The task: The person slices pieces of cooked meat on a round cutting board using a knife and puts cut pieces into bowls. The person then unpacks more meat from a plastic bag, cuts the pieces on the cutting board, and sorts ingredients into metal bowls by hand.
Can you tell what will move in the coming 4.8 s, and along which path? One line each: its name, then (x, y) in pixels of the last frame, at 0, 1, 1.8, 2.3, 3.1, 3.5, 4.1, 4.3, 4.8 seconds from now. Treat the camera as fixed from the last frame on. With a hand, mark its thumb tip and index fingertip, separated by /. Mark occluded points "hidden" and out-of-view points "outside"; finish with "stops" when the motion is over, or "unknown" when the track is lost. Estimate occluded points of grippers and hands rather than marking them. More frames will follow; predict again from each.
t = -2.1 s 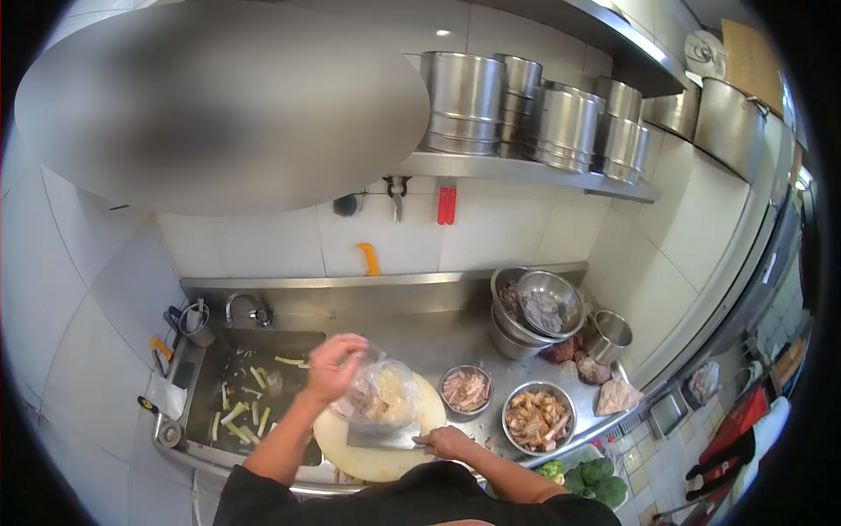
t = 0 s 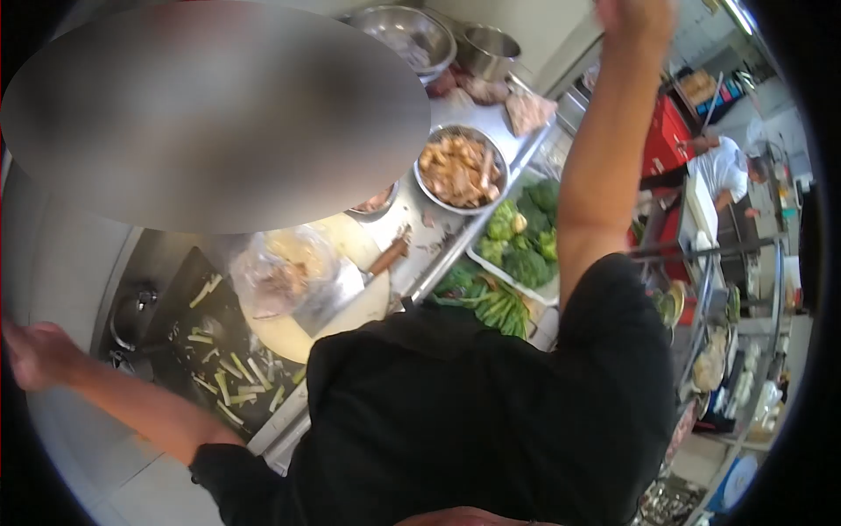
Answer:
left hand: (38, 265)/(31, 246) (434, 273)/(423, 255) (434, 274)/(418, 258) (436, 267)/(423, 251) (430, 277)/(416, 257) (429, 278)/(416, 259) (427, 278)/(416, 256) (430, 282)/(419, 267) (430, 280)/(417, 264)
right hand: outside (473, 171)/(473, 161) (431, 188)/(418, 172) (476, 146)/(472, 132) (448, 173)/(443, 150) (476, 137)/(473, 124) (455, 194)/(451, 164) (455, 204)/(445, 178) (473, 166)/(467, 149)

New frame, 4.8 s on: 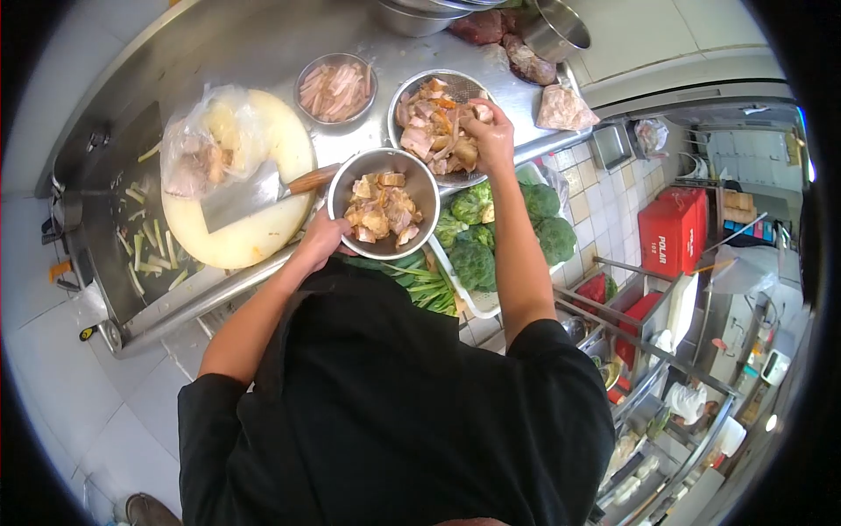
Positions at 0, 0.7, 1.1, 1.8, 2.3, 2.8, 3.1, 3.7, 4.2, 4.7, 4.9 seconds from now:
cleaver with wooden handle: (246, 195) (246, 195) (246, 195) (246, 195) (246, 195) (246, 195) (247, 197) (273, 213) (302, 172) (296, 164) (298, 165)
clear plastic bag: (213, 142) (213, 142) (213, 142) (213, 142) (213, 142) (213, 142) (218, 141) (175, 146) (202, 132) (221, 121) (207, 123)
steel mixing bowl: (384, 204) (383, 204) (389, 195) (390, 193) (393, 177) (386, 168) (374, 168) stops
left hand: (350, 227)/(349, 203) (349, 227)/(348, 202) (355, 219)/(355, 198) (358, 218)/(356, 196) (362, 203)/(363, 188) (340, 219)/(331, 209) (179, 152)/(163, 153) (126, 112)/(139, 98) (164, 117)/(173, 81) (177, 149)/(183, 151) (156, 119)/(168, 122)
right hand: (463, 124)/(467, 103) (466, 151)/(462, 135) (467, 118)/(474, 112) (426, 108)/(424, 91) (433, 126)/(431, 117) (407, 164)/(413, 140) (308, 205)/(297, 185) (329, 263)/(336, 257) (316, 257)/(319, 253) (312, 244)/(316, 242) (315, 244)/(317, 241)

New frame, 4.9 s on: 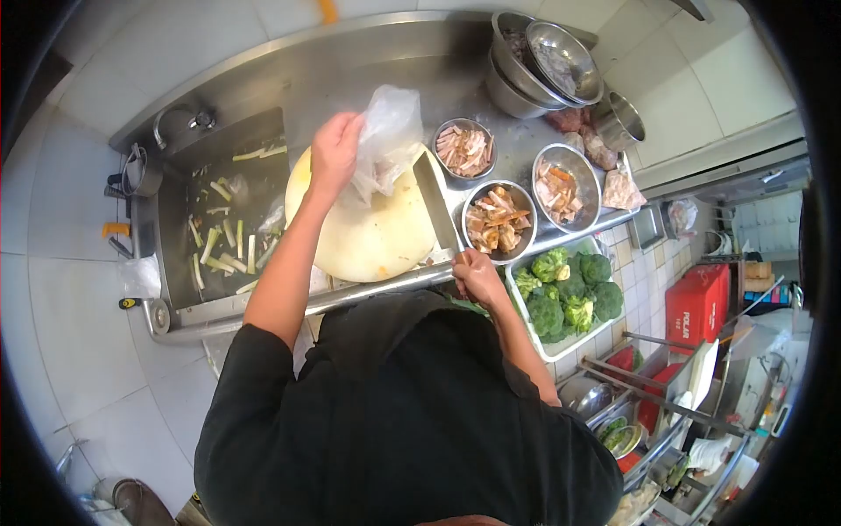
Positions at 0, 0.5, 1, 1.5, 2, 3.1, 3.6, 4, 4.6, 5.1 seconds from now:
cleaver with wooden handle: (436, 204) (438, 215) (433, 210) (432, 208) (433, 207) (434, 203) (429, 209) (427, 207) (459, 234) (453, 238)
clear plastic bag: (385, 142) (392, 168) (382, 149) (387, 146) (385, 151) (354, 123) (218, 302) hidden hidden hidden
left hand: (359, 118)/(361, 126) (371, 193)/(374, 161) (355, 153)/(371, 134) (381, 130)/(384, 120) (356, 160)/(360, 147) (324, 98)/(331, 82) (179, 338)/(169, 331) (237, 455)/(225, 457) (382, 194)/(384, 165) (378, 204)/(374, 187)
right hand: (455, 269)/(455, 268) (455, 273)/(454, 271) (448, 270)/(449, 265) (444, 271)/(445, 268) (447, 269)/(448, 265) (449, 265)/(451, 262) (454, 258)/(459, 262) (458, 260)/(462, 267) (468, 308)/(470, 304) (466, 304)/(469, 301)

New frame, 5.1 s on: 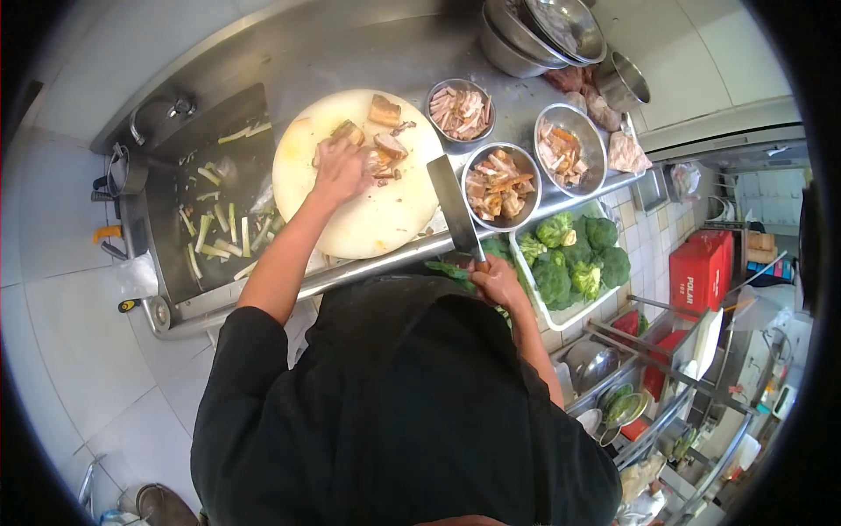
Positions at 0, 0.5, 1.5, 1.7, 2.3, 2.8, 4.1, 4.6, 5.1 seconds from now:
cleaver with wooden handle: (453, 206) (448, 200) (401, 218) (440, 222) (537, 232) (540, 219) (439, 209) (478, 211) (518, 211)
cooked pork belly piece: (382, 163) (386, 211) (375, 220) (391, 207) (503, 166) hidden hidden hidden hidden
pale cooked pork belly chunk: (325, 155) (328, 165) (328, 165) (328, 165) (328, 165) (328, 165) (368, 206) (407, 181) hidden
left hand: (370, 175)/(365, 157) (380, 231)/(378, 209) (371, 237)/(366, 227) (392, 226)/(387, 199) (508, 190)/(512, 174) (486, 213)/(490, 189) (359, 197)/(345, 184) (423, 192)/(413, 164) (414, 198)/(411, 170)
right hand: (470, 277)/(473, 273) (460, 260)/(465, 244) (442, 262)/(442, 272) (473, 256)/(468, 282) (551, 276)/(533, 295) (549, 266)/(531, 289) (455, 257)/(458, 263) (483, 264)/(478, 272) (500, 271)/(504, 265)

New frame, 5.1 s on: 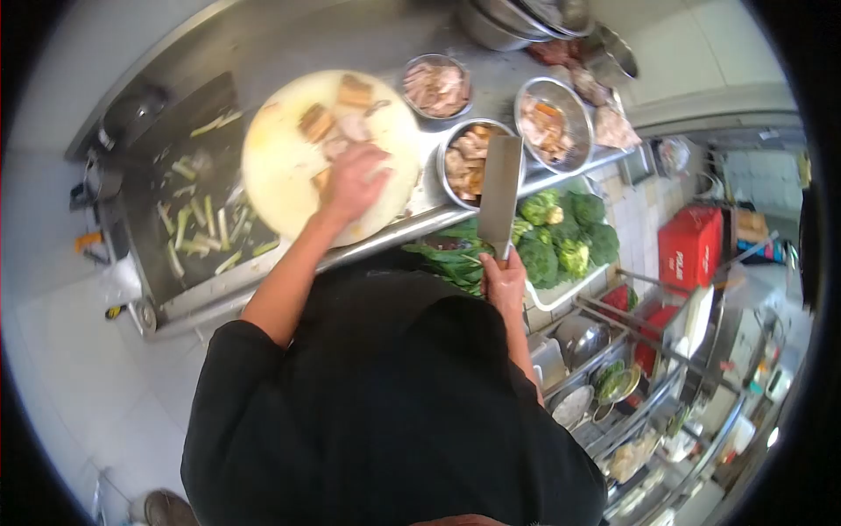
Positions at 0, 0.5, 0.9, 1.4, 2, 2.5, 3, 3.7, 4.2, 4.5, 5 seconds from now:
cleaver with wooden handle: (499, 191) (375, 209) (363, 212) (390, 222) (461, 239) (419, 228) (385, 223) (371, 228) (359, 222) (353, 241) (399, 263)
golden cooked pork belly block: (323, 181) (340, 201) (340, 211) (363, 192) (356, 205) (351, 215) (352, 218) (349, 218) (342, 213) stops
left hand: (388, 181)/(384, 152) (348, 219)/(339, 197) (350, 220)/(345, 199) (361, 186)/(364, 171) (548, 127)/(556, 101) (342, 222)/(353, 200) (343, 221)/(348, 205) (343, 220)/(344, 207) (331, 221)/(333, 209) (330, 222)/(332, 211) (343, 215)/(344, 193)
right hand: (482, 254)/(486, 248) (414, 253)/(416, 252) (400, 255)/(406, 251) (421, 266)/(431, 241) (471, 273)/(475, 254) (425, 284)/(440, 255) (385, 277)/(406, 249) (368, 283)/(390, 254) (361, 274)/(381, 245) (363, 291)/(379, 260) (403, 323)/(424, 288)

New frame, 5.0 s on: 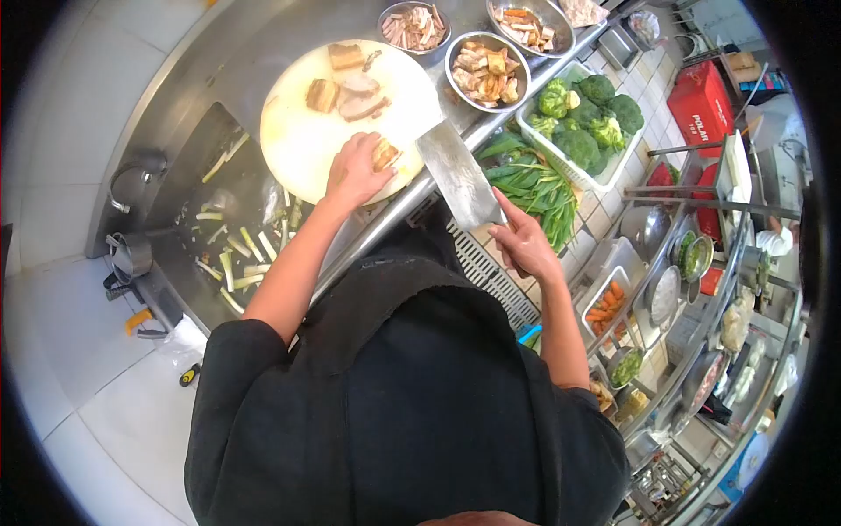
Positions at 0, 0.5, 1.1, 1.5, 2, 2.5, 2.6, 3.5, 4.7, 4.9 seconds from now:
cleaver with wooden handle: (459, 176) (409, 166) (383, 159) (383, 161) (376, 156) (367, 150) (366, 148) (371, 164) (426, 153) (464, 107)
golden cooked pork belly block: (384, 155) (378, 161) (376, 166) (374, 168) (374, 170) (371, 170) (368, 172) (375, 151) (390, 142) (431, 77)
left hand: (385, 158)/(377, 137) (374, 164)/(357, 145) (377, 173)/(375, 156) (377, 172)/(374, 157) (376, 173)/(371, 162) (373, 172)/(369, 162) (371, 173)/(366, 163) (358, 175)/(355, 168) (394, 138)/(371, 120) (430, 76)/(414, 54)
right hand: (489, 232)/(493, 191) (446, 232)/(438, 195) (421, 201)/(423, 200) (419, 198)/(422, 198) (414, 192)/(417, 192) (400, 183)/(406, 188) (403, 180)/(410, 188) (410, 197)/(424, 189) (459, 150)/(483, 185) (497, 107)/(508, 141)

